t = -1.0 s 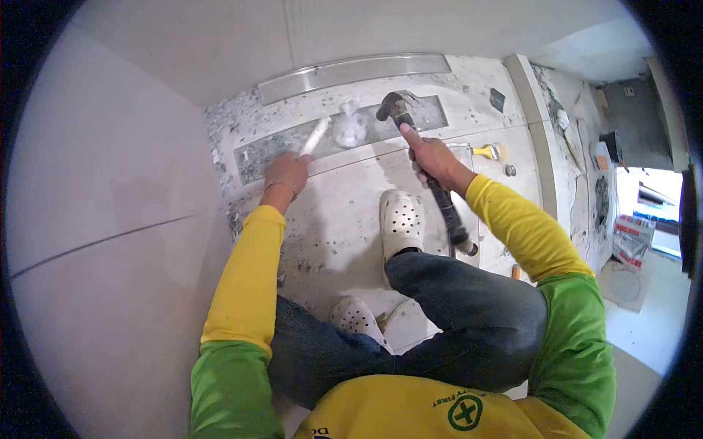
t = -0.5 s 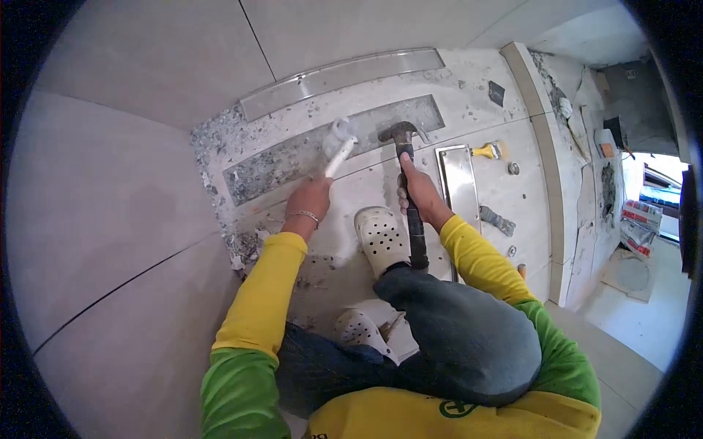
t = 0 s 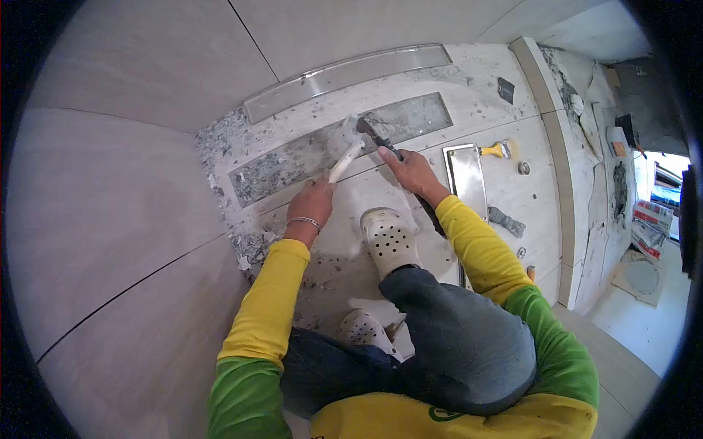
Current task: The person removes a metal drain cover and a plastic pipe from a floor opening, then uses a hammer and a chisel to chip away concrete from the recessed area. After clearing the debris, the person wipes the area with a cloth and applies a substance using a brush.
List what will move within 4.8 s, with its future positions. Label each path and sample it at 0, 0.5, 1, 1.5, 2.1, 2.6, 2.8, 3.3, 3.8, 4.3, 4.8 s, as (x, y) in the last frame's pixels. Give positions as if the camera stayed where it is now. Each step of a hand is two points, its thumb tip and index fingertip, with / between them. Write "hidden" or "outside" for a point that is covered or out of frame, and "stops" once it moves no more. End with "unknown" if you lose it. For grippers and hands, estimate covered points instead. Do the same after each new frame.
claw hammer with black handle: (404, 173) (395, 188) (406, 174) (523, 191) (512, 234) stops
white plastic pipe: (339, 168) (329, 180) (273, 175) (269, 176) (416, 257) (409, 240) stops
yellow-handled paintbrush: (498, 149) (498, 149) (498, 149) (498, 149) (499, 148) (452, 99) (421, 99) (418, 113) (436, 72) (421, 100) (429, 93)
left hand: (332, 185)/(326, 172) (319, 197)/(312, 191) (273, 190)/(274, 187) (261, 177)/(269, 185) (397, 266)/(408, 249) (357, 242)/(350, 214) (347, 246)/(339, 228) (317, 218)/(301, 203) (303, 228)/(260, 198) (302, 232)/(263, 204) (298, 231)/(261, 204)
right hand: (382, 146)/(395, 165) (364, 160)/(380, 188) (389, 157)/(398, 164) (517, 178)/(524, 196) (509, 163)/(508, 143) (450, 98)/(455, 92) (412, 97)/(418, 89) (415, 107)/(417, 104) (427, 73)/(429, 68) (415, 94)/(416, 91) (419, 85)/(421, 79)

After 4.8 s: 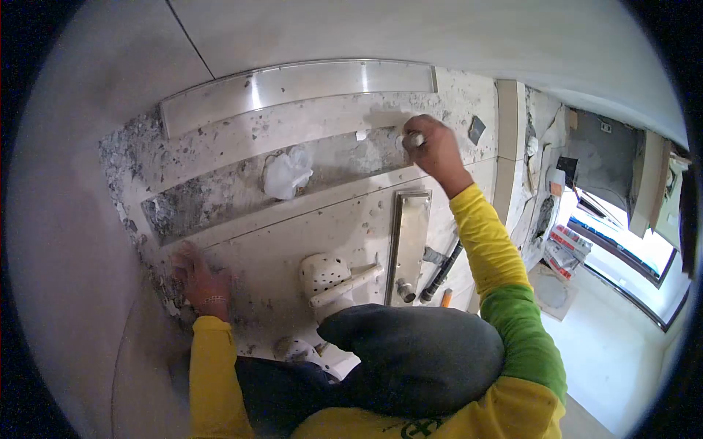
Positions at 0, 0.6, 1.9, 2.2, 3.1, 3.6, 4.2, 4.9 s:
yellow-handled paintbrush: (411, 143) (415, 145) (403, 171) (404, 172) (408, 156) (393, 169) (387, 158) (395, 162)
right hand: (404, 132)/(408, 125) (406, 144)/(413, 135) (396, 187)/(399, 173) (404, 184)/(404, 172) (402, 148)/(408, 146) (384, 186)/(386, 172) (374, 159)/(375, 153) (384, 176)/(385, 165)

